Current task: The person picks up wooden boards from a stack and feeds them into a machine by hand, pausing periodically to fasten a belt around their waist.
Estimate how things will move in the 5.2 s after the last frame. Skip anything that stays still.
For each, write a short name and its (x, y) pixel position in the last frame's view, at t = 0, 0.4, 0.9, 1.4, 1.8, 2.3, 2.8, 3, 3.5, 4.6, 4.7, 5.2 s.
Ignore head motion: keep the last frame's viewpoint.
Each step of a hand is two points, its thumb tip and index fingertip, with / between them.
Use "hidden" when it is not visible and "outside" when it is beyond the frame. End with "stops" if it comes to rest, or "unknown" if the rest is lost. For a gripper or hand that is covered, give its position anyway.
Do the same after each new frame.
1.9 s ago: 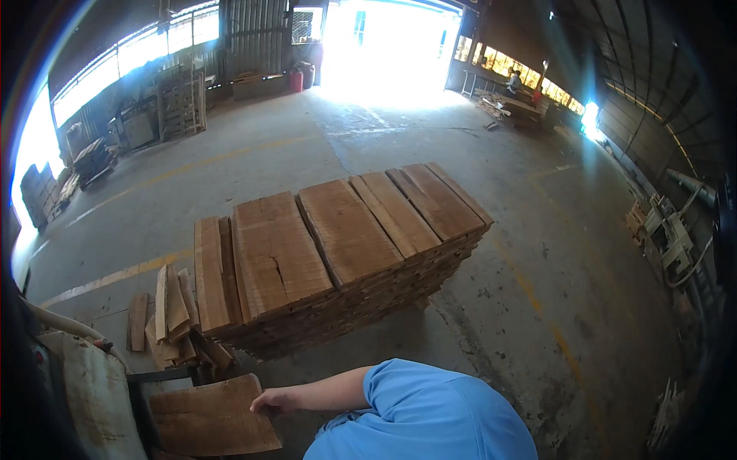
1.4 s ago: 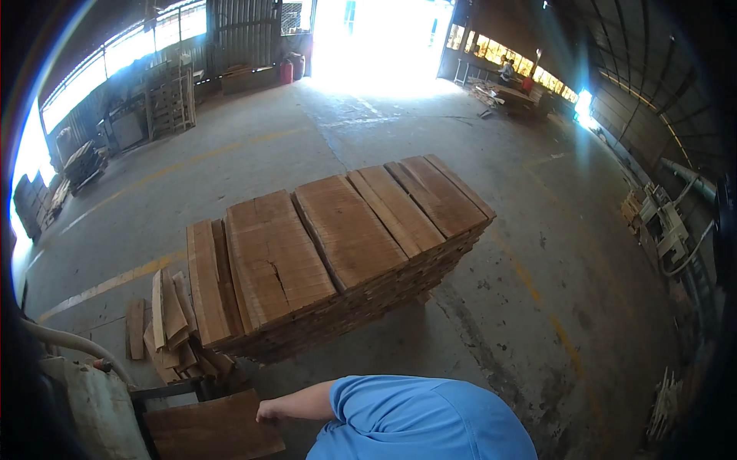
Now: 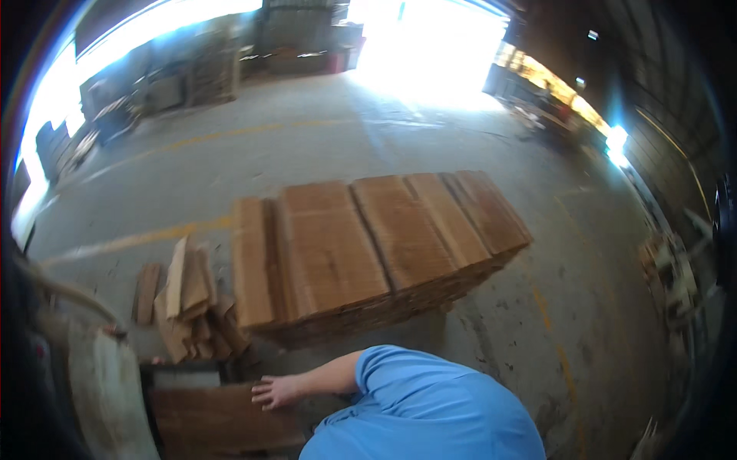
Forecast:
brown wooden board: (225, 420) (193, 422) (176, 426) (168, 426) (160, 432) (160, 432) (160, 432) (160, 432) hidden hidden hidden hidden
left hand: (282, 440)/(260, 428) outside outside outside outside outside outside outside outside outside outside outside
right hand: (278, 407)/(265, 411) (270, 396)/(241, 399) (228, 402)/(202, 403) (208, 413)/(186, 409) outside outside outside outside outside outside outside outside

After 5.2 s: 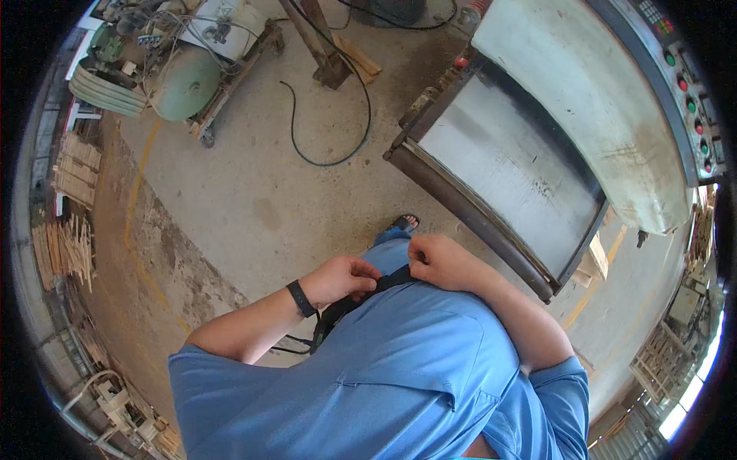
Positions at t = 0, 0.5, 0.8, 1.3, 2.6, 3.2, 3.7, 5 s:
left hand: (375, 285)/(381, 279) (389, 291)/(390, 281) (388, 288)/(381, 284) (374, 285)/(371, 278) (478, 298)/(472, 293) (461, 308)/(456, 299) (480, 305)/(475, 302) (413, 288)/(412, 285)
right hand: (414, 266)/(418, 261) (407, 282)/(411, 274) (402, 282)/(410, 274) (458, 255)/(456, 256) (488, 317)/(495, 313) (487, 323)/(493, 329) (494, 319)/(500, 321) (459, 362)/(459, 349)

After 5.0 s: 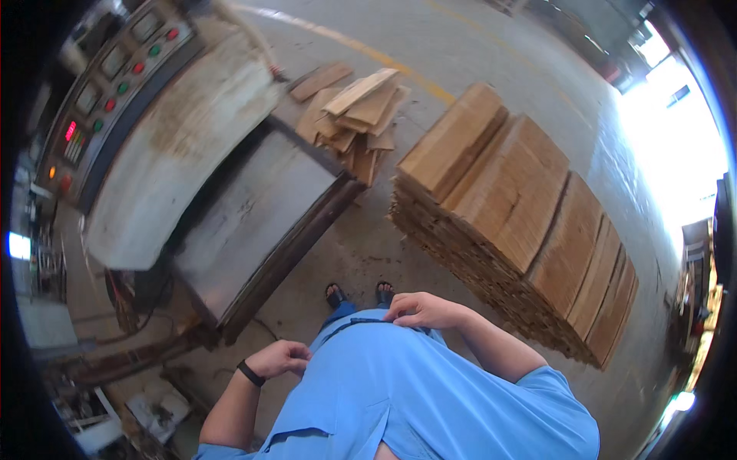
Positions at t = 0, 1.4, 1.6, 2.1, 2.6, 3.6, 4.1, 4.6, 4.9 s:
wide cracked wooden board: (516, 190) (516, 190) (516, 190) (516, 190) (516, 190) (516, 190) (516, 190) (487, 179) (486, 176)
narrow light wooden board: (595, 276) (595, 276) (595, 276) (595, 276) (595, 276) (595, 276) (595, 276) (595, 276) (576, 272)
left hand: (311, 365)/(315, 361) (306, 358)/(304, 355) (323, 368)/(323, 364) (339, 359)/(339, 356) (368, 320)/(368, 317) (494, 257)/(495, 253) (437, 210)/(431, 188) (417, 200)/(394, 178) (423, 203)/(399, 182)
right hand: (396, 324)/(386, 320) (428, 380)/(429, 380) (435, 410)/(431, 413) (441, 435)/(439, 437) (469, 376)/(469, 375) (566, 352)/(571, 353) (582, 336)/(593, 341) (552, 309)/(569, 313) (558, 306)/(569, 317)

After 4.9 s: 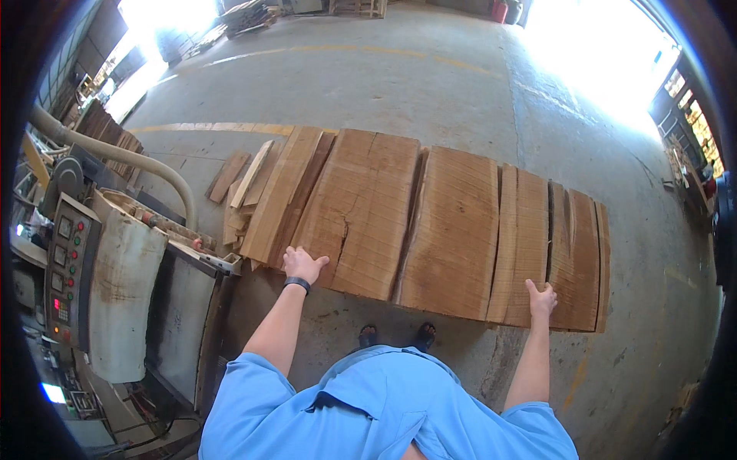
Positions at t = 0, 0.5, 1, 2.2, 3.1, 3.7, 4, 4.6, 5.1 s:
wide cracked wooden board: (359, 210) (350, 212) (350, 214) (227, 377) (196, 404) (198, 393) (198, 388) (196, 398) (182, 422)
narrow light wooden board: (521, 244) (516, 248) (526, 252) (354, 321) (205, 339) (172, 335) (159, 324) (136, 336) (136, 336)
left hand: (327, 261)/(300, 251) (309, 277)/(284, 272) (308, 269)/(313, 268) (256, 426)/(252, 402) (254, 447)/(248, 430) (260, 443)/(255, 428) (262, 441)/(258, 427) (261, 449)/(256, 435) outside
right hand: (527, 282)/(549, 284) (532, 319)/(543, 326) (548, 317)/(545, 311) (458, 330)/(448, 309) (299, 308)/(297, 302) (280, 314)/(252, 304) (247, 299)/(224, 291) (225, 319)/(210, 310) (245, 445)/(229, 424)

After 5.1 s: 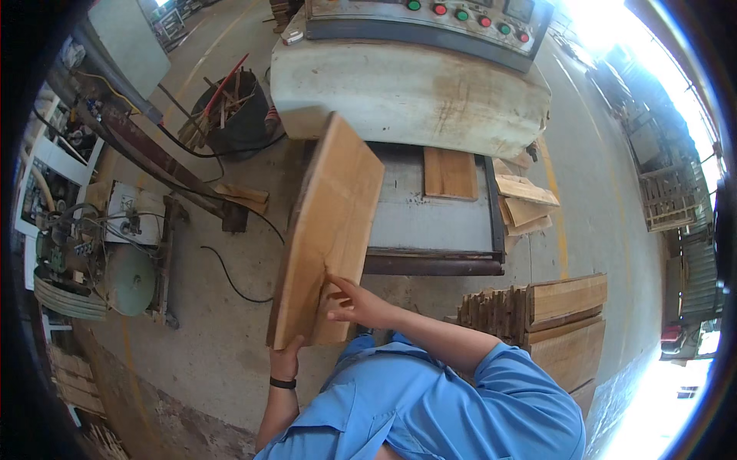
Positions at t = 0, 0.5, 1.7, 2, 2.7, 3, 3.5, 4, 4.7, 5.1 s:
wide cracked wooden board: (328, 230) (362, 234) (370, 195) (379, 184) (389, 184) (389, 184) (389, 184) hidden hidden hidden
wide wooden board with pale edge: (555, 425) (555, 425) (555, 425) (555, 425) (555, 425) (555, 425) (555, 425) (550, 435) (535, 423) (536, 423)
left hand: (300, 337)/(291, 320) (345, 337)/(344, 303) (378, 253)/(389, 225) (386, 234)/(396, 207) (400, 228)/(411, 206) (448, 318)/(459, 304) (499, 401)/(510, 387) (504, 427)/(523, 407) (495, 408)/(493, 399) (494, 413)/(492, 410)
right hand: (331, 314)/(333, 275) (354, 293)/(354, 274) (442, 326)/(443, 320) (436, 349)/(438, 345) (401, 375)/(397, 382) (400, 387)/(398, 388) (476, 452)/(486, 454) (501, 451)/(506, 458) outside outside

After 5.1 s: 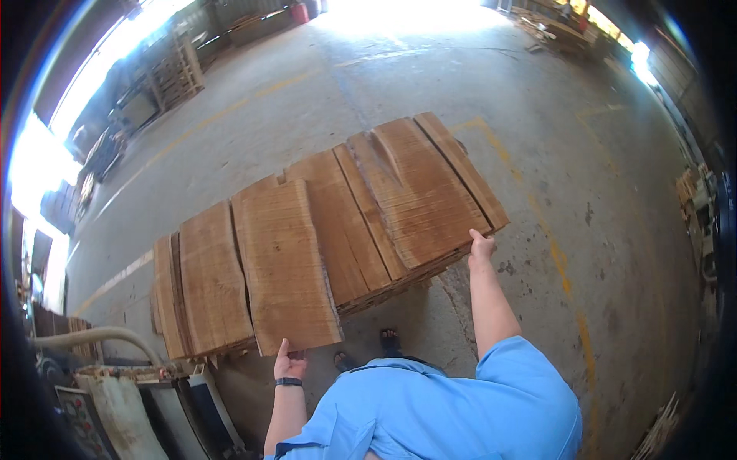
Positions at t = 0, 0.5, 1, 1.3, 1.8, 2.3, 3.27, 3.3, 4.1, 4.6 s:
wide wooden board with pale edge: (287, 264) (272, 270) (286, 267) (289, 267) (282, 272) (276, 288) (234, 387) (230, 393) outside outside
wooden board with dark groove: (419, 191) (414, 190) (416, 194) (413, 195) (399, 205) (385, 258) (381, 289) (374, 291) (192, 410) (182, 432)
left hand: (284, 340)/(288, 337) (262, 338)/(264, 330) (277, 341)/(283, 332) (282, 341)/(288, 332) (269, 343)/(274, 333) (262, 355)/(270, 345) (249, 435)/(247, 420) (247, 440)/(245, 426) outside outside
right hand: (472, 228)/(479, 229) (472, 220)/(493, 215) (467, 238)/(486, 231) (466, 240)/(481, 239) (444, 260)/(449, 256) (411, 331)/(408, 325) (428, 336)/(428, 311) (428, 339)/(426, 313) (211, 423)/(203, 405) (220, 440)/(201, 439)

